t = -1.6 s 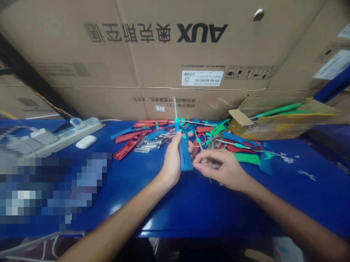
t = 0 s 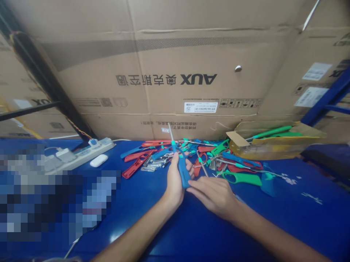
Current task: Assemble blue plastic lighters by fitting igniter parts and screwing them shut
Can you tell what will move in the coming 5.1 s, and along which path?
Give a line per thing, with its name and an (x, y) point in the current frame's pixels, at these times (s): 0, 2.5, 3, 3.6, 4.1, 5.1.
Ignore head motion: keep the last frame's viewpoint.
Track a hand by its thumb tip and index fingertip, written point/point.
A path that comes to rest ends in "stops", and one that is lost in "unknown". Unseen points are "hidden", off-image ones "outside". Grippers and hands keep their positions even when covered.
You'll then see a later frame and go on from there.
blue long-nozzle lighter: (182, 166) (178, 162) (178, 161) (176, 160) (157, 152) (179, 161)
small clear-handled screwdriver: hidden hidden (238, 199) (237, 198) (241, 184) (217, 176)
left hand: (180, 149)/(189, 156) (175, 145)/(184, 151) (175, 146)/(186, 152) (173, 144)/(183, 147) (148, 138)/(162, 138) (179, 146)/(189, 155)
right hand: (191, 190)/(189, 186) (196, 238)/(186, 214) (210, 196)/(208, 181) (220, 192)/(227, 193) (238, 187)/(253, 196) (217, 175)/(216, 175)

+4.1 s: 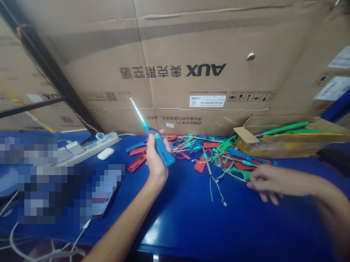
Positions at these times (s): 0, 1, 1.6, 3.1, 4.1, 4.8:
blue long-nozzle lighter: (161, 147) (183, 157) (184, 158) (179, 154) stops
small clear-handled screwdriver: (247, 183) (223, 173) (222, 174) (214, 173) stops
left hand: (152, 132)/(166, 132) (183, 141)/(193, 151) (182, 141)/(192, 149) (175, 140)/(185, 155) (176, 140)/(186, 148) (175, 140)/(186, 149)
right hand: (245, 186)/(260, 196) (223, 172)/(222, 172) (223, 173)/(222, 175) (215, 172)/(214, 174) (212, 174)/(209, 169) (213, 175)/(210, 173)

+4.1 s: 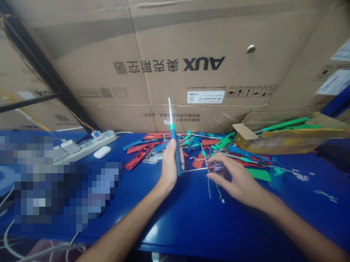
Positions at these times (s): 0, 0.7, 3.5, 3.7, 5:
small clear-handled screwdriver: (211, 168) (211, 169) hidden hidden (214, 137)

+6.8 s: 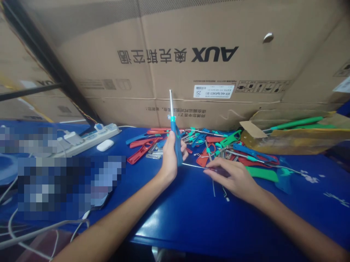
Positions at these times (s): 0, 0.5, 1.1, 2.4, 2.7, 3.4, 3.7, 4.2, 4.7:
left hand: (173, 128)/(182, 142) (173, 129)/(181, 142) (171, 130)/(179, 146) (173, 134)/(180, 148) (173, 134)/(182, 148) (176, 135)/(184, 147) (176, 136)/(184, 146) (171, 133)/(183, 147) (172, 133)/(181, 145)
right hand: (207, 172)/(207, 171) (208, 175)/(204, 170) (207, 165)/(212, 168) (210, 164)/(211, 168) (211, 163)/(212, 167) (210, 168)/(213, 169) (211, 170)/(209, 166) (207, 172)/(208, 167) (201, 171)/(205, 177)

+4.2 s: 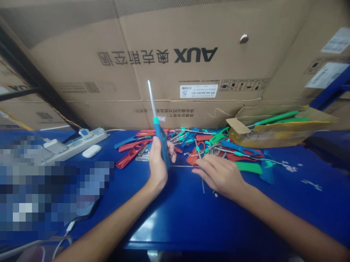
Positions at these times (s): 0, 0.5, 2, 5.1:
blue long-nozzle lighter: (162, 143) (162, 144) (175, 149) (226, 138)
small clear-handled screwdriver: (196, 167) (193, 171) (208, 147) hidden
left hand: (157, 135)/(170, 148) (158, 135)/(169, 146) (173, 139)/(180, 146) unknown
right hand: (194, 171)/(196, 166) (189, 171)/(194, 177) (204, 150)/(205, 141) (222, 139)/(221, 135)

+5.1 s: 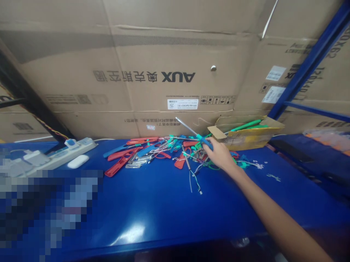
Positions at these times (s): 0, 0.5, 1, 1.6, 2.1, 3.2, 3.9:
blue long-nozzle lighter: (207, 143) (256, 115) (255, 127) stops
igniter tube with teal collar and wires: (186, 159) (186, 159) (186, 159) (186, 159) (184, 151) (195, 133) (175, 154)
blue lighter casing half: hidden hidden hidden hidden hidden (189, 165) (188, 193)
right hand: (204, 144)/(204, 141) (253, 116)/(247, 113) (222, 127)/(215, 115) (181, 170)/(177, 164) (185, 162)/(182, 161) (203, 139)/(203, 136) (189, 156)/(190, 156)

